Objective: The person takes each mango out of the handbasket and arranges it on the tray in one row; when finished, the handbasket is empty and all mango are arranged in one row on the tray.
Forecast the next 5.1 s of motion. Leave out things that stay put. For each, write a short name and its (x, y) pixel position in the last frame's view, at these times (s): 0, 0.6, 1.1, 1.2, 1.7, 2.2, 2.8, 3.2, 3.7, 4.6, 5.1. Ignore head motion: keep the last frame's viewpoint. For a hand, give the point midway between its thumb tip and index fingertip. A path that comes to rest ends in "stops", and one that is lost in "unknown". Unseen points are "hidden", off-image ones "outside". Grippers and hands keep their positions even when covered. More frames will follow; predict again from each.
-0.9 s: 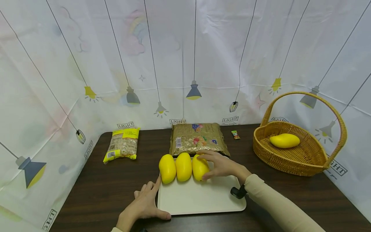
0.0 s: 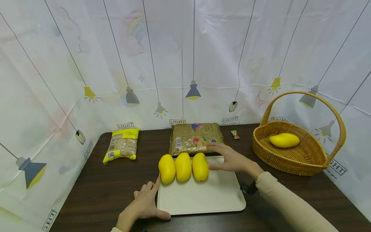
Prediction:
yellow mango: (285, 140) (285, 140) (285, 140) (285, 140) (285, 140) (285, 140) (285, 140) (281, 141) (281, 136) (280, 132) (262, 140)
right hand: (213, 156) (244, 138) (263, 129) (267, 125) (279, 118) (279, 120) (280, 129) (279, 136) (280, 132) (279, 130) (263, 139)

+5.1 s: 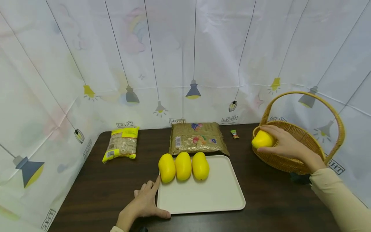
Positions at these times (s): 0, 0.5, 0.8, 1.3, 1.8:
yellow mango: (264, 140) (244, 149) (230, 159) (223, 166) (218, 168)
right hand: (263, 139) (242, 148) (230, 158) (224, 165) (220, 167)

